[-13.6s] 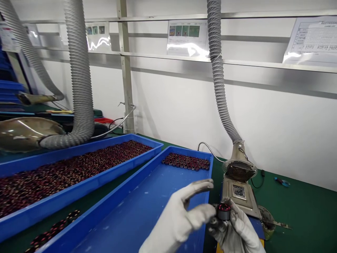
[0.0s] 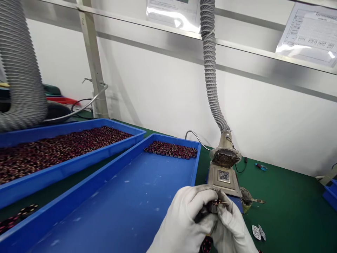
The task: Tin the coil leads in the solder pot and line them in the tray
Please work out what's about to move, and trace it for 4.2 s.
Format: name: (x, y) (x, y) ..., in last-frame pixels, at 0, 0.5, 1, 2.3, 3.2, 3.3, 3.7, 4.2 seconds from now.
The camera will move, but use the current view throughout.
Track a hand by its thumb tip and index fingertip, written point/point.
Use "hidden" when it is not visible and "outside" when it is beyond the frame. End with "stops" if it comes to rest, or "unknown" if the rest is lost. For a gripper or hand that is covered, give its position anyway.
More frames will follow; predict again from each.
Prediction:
small wound coil with metal core: (215, 206) (211, 206) (211, 205) (209, 214) (213, 217) (214, 218) (214, 212) (214, 215)
left hand: (207, 208)/(218, 196) (200, 201)/(205, 187) (207, 209)/(212, 194) (204, 209)/(208, 212) (200, 211)/(204, 198) (204, 219)/(211, 220) (213, 209)/(212, 188) (206, 205)/(211, 198)
right hand: (215, 207)/(211, 194) (215, 209)/(209, 200) (212, 209)/(208, 199) (213, 213)/(206, 200) (223, 206)/(216, 201) (218, 212)/(215, 203) (213, 221)/(215, 222) (213, 219)/(214, 224)

